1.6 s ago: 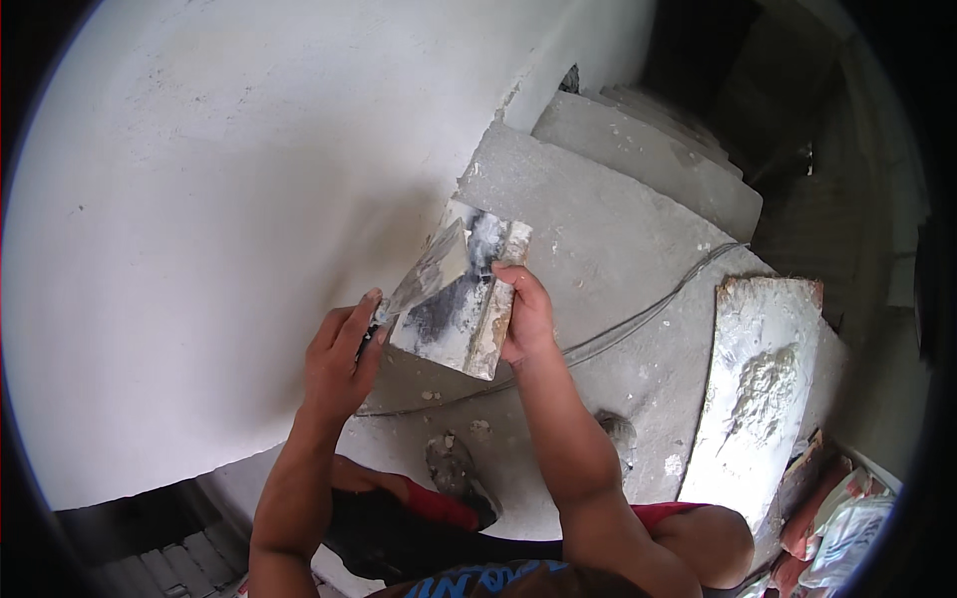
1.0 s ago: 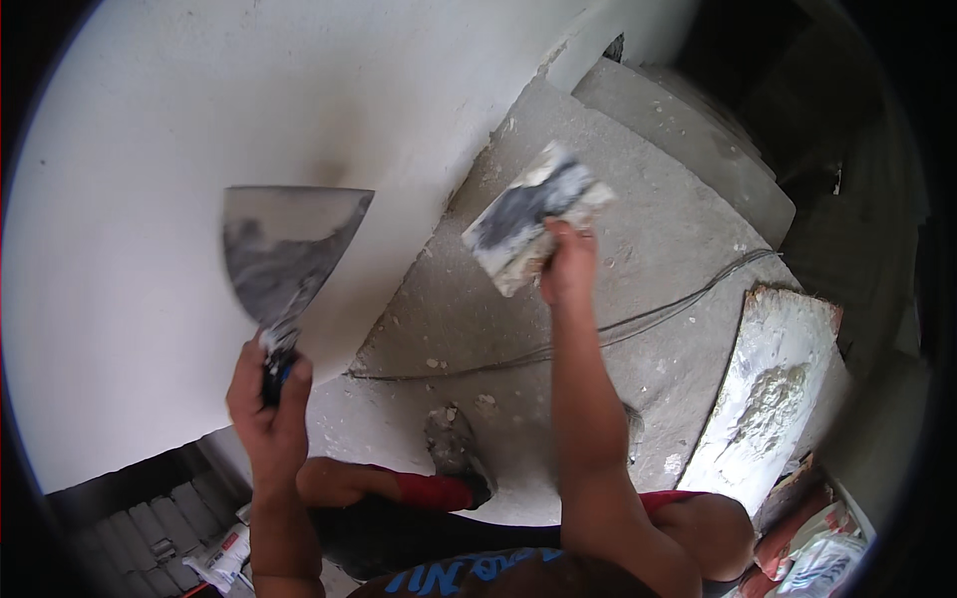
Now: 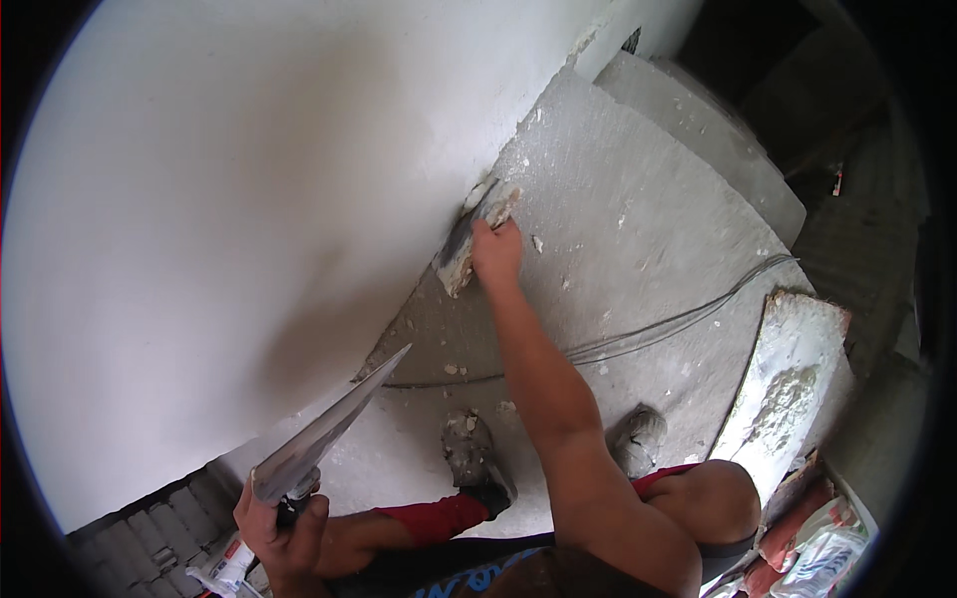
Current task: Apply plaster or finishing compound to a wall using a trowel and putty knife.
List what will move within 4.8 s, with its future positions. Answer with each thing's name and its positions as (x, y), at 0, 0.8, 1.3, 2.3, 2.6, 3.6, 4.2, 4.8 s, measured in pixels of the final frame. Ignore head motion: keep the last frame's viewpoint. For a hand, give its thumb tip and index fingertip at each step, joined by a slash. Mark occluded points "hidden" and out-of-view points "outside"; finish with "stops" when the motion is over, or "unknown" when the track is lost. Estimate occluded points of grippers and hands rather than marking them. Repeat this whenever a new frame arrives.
wide putty knife with blue and black handle: (311, 444) (310, 435) (323, 432) (340, 396) (323, 397) (424, 271) (459, 264) (341, 344)
rectangular plastering trowel: (474, 236) (498, 235) (493, 203) (511, 178) (466, 171) (571, 291) (561, 310) (511, 196)
left hand: (324, 499)/(296, 471) (324, 508)/(299, 494) (327, 501)/(303, 484) (337, 480)/(311, 454) (327, 478)/(302, 448) (376, 376)/(398, 350) (382, 357)/(396, 308) (335, 424)/(312, 367)
right hand: (479, 221)/(486, 213) (498, 226)/(500, 217) (494, 184)/(498, 180) (512, 163)/(513, 165) (459, 199)/(464, 181) (556, 322)/(563, 281) (619, 276)/(585, 242) (524, 182)/(524, 177)

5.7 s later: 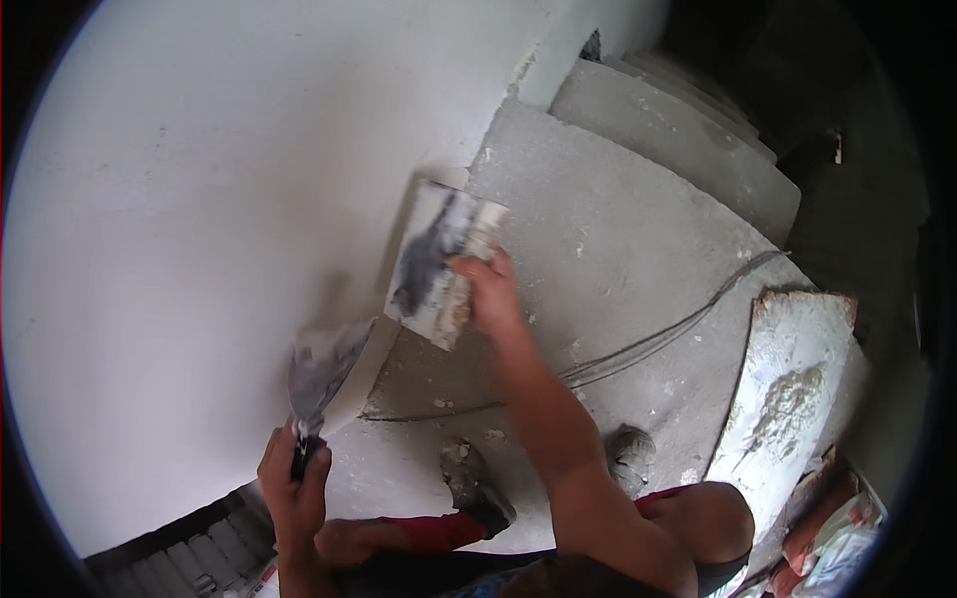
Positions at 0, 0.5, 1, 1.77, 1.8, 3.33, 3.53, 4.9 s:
wide putty knife with blue and black handle: (323, 386) (328, 348) (297, 405) (352, 388) (354, 387) (651, 422) (696, 453) (722, 461)
rectangular plastering trowel: (444, 263) (433, 356) (438, 330) (483, 209) (484, 209) (812, 320) (805, 453) (751, 457)
left hand: (322, 454)/(304, 414) (316, 429)/(333, 412) (318, 460)/(285, 426) (343, 459)/(324, 412) (343, 459)/(325, 411) (603, 432)/(600, 431) (668, 457)/(659, 460) (699, 465)/(688, 467)
right hand: (451, 266)/(449, 244) (446, 393)/(414, 360) (460, 312)/(446, 281) (496, 190)/(498, 194) (493, 189)/(496, 194) (813, 331)/(813, 305) (805, 470)/(810, 453) (754, 478)/(758, 461)

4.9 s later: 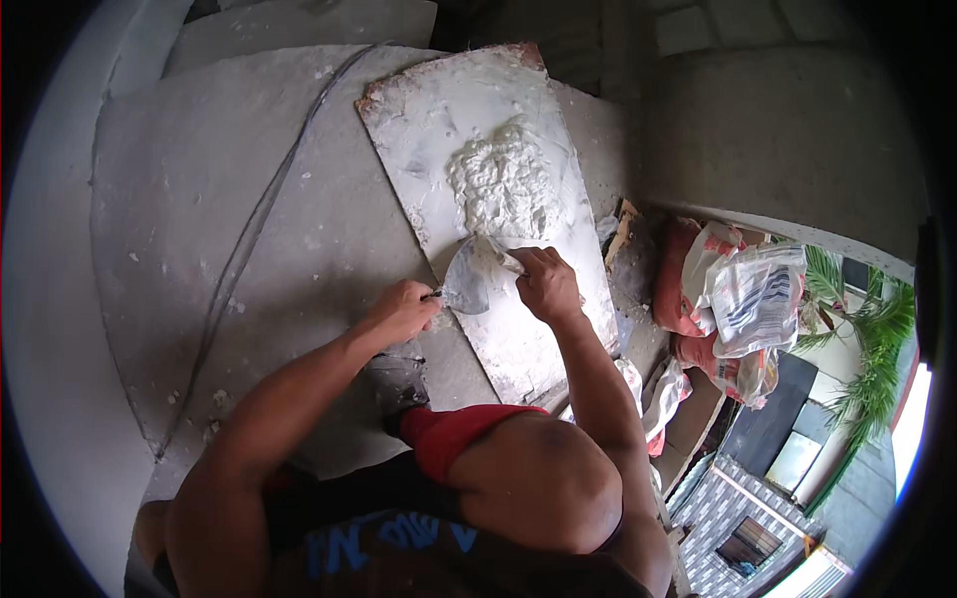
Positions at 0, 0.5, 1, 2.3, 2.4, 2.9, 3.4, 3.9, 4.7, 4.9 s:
wide putty knife with blue and black handle: (467, 281) (468, 281) (501, 286) (539, 277) (535, 270) hidden hidden hidden hidden hidden
rectangular plastering trowel: (504, 257) (559, 309) (556, 300) (543, 317) (557, 314) (537, 103) (84, 227) (114, 263) (69, 272) (44, 281)
left hand: (438, 301)/(433, 310) (447, 294)/(431, 307) (469, 296)/(467, 305) (461, 291)/(501, 265) (454, 288)/(496, 262) (130, 121)/(126, 44) unknown
right hand: (528, 275)/(517, 256) (559, 300)/(559, 294) (561, 325)/(559, 303) (583, 295)/(569, 282) (592, 296)/(576, 281) (603, 86)/(557, 49) (93, 197)/(90, 176) (112, 254)/(115, 245) (63, 254)/(66, 251) (36, 265)/(40, 260)

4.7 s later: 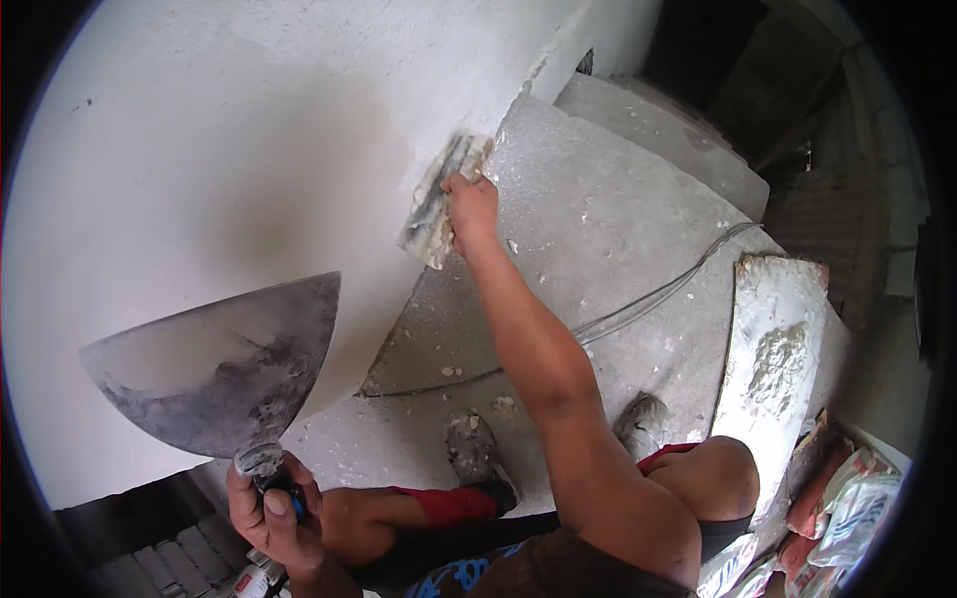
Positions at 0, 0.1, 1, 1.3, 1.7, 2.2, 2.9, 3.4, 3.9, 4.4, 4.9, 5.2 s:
wide putty knife with blue and black handle: (232, 377) (246, 370) (295, 339) (293, 327) (286, 322) (265, 324) (388, 265) (360, 300) (405, 272) (371, 329) (347, 320) (321, 341)
rectangular plastering trowel: (443, 200) (428, 185) (493, 187) (478, 154) (497, 142) (423, 172) (572, 267) (497, 241) (521, 251) (479, 89) (428, 197) (510, 76)
left hand: (270, 498)/(258, 444) (278, 496)/(263, 436) (311, 450)/(300, 405) (311, 441)/(302, 395) (306, 444)/(293, 390) (289, 441)/(275, 393) (348, 354)/(367, 340) (327, 429)/(336, 379) (369, 375)/(358, 332) (361, 397)/(340, 354) (340, 397)/(315, 355) (320, 426)/(292, 384)
right hand: (449, 181)/(448, 181) (432, 165)/(433, 164) (497, 172)/(498, 171) (480, 141)/(479, 141) (486, 172)/(486, 140) (430, 202)/(433, 163) (558, 294)/(556, 251) (505, 270)/(489, 225) (566, 212)/(534, 198) (489, 117)/(485, 85) (439, 215)/(432, 178) (509, 102)/(507, 78)

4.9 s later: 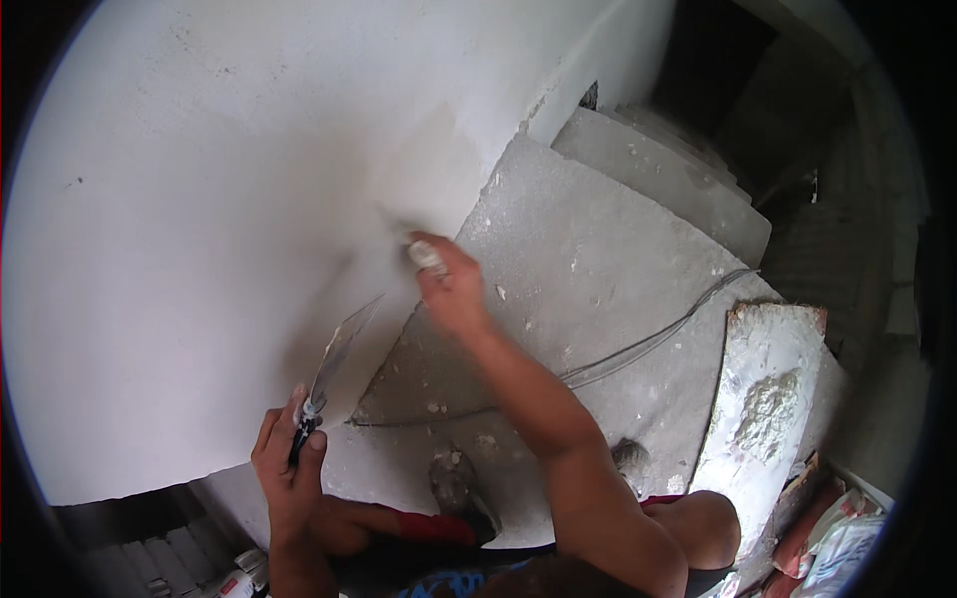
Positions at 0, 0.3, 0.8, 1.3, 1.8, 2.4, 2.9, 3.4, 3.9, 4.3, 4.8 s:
wide putty knife with blue and black handle: (329, 366) (304, 384) (303, 368) (290, 363) (311, 322) (328, 362) (377, 349) (357, 394) (363, 376) (349, 384) (301, 365)
rectangular plastering trowel: (414, 245) (502, 120) (449, 179) (370, 164) (502, 308) (442, 317) (439, 342) (500, 143) (405, 259) (472, 82) (351, 248)
left hand: (319, 436)/(298, 396) (300, 460)/(277, 420) (297, 456)/(280, 418) (289, 454)/(272, 415) (293, 411)/(294, 378) (285, 462)/(296, 429) (341, 436)/(326, 399) (341, 458)/(327, 418) (344, 442)/(329, 401) (336, 456)/(316, 419) (298, 455)/(280, 417)
right hand: (425, 262)/(418, 226) (499, 149)/(498, 122) (459, 212)/(450, 172) (379, 208)/(385, 172) (485, 323)/(483, 287) (449, 333)/(422, 306) (472, 286)/(442, 285) (499, 170)/(499, 145) (422, 278)/(420, 238) (479, 116)/(480, 83) (376, 272)/(368, 230)

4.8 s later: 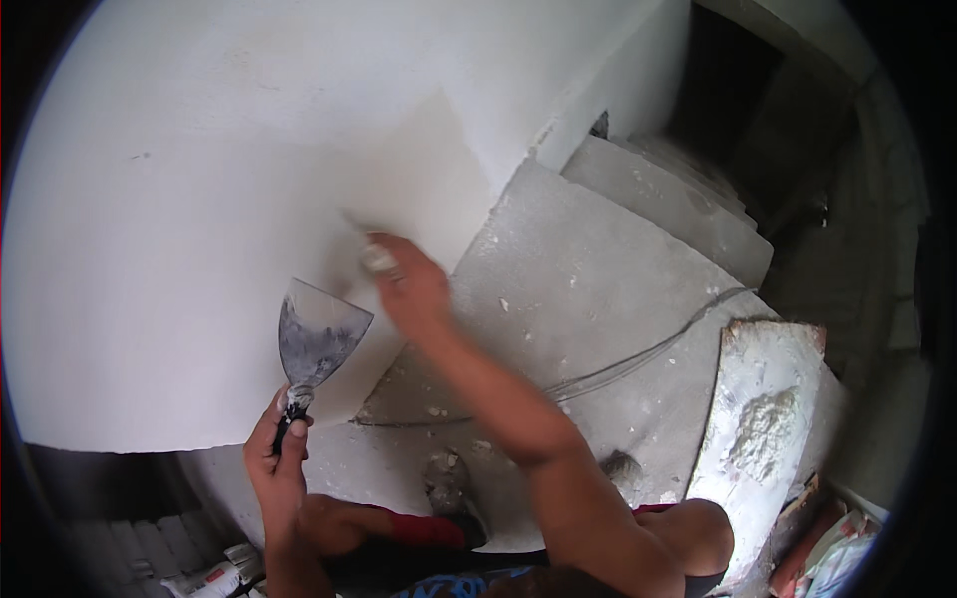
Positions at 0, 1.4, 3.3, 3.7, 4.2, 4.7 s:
wide putty knife with blue and black handle: (316, 344) (331, 351) (348, 382) (334, 340) (326, 323) (355, 344)
rectangular plastering trowel: (369, 250) (426, 331) (494, 98) (419, 209) (403, 356) (455, 321)
left hand: (301, 423)/(290, 390) (317, 429)/(297, 390) (324, 445)/(315, 409) (312, 412)/(308, 385) (292, 385)/(311, 365) (329, 417)/(313, 377)
right hand: (389, 272)/(385, 235) (456, 293)/(442, 281) (496, 98)/(495, 81) (426, 238)/(416, 199) (422, 392)/(398, 369) (486, 285)/(471, 271)

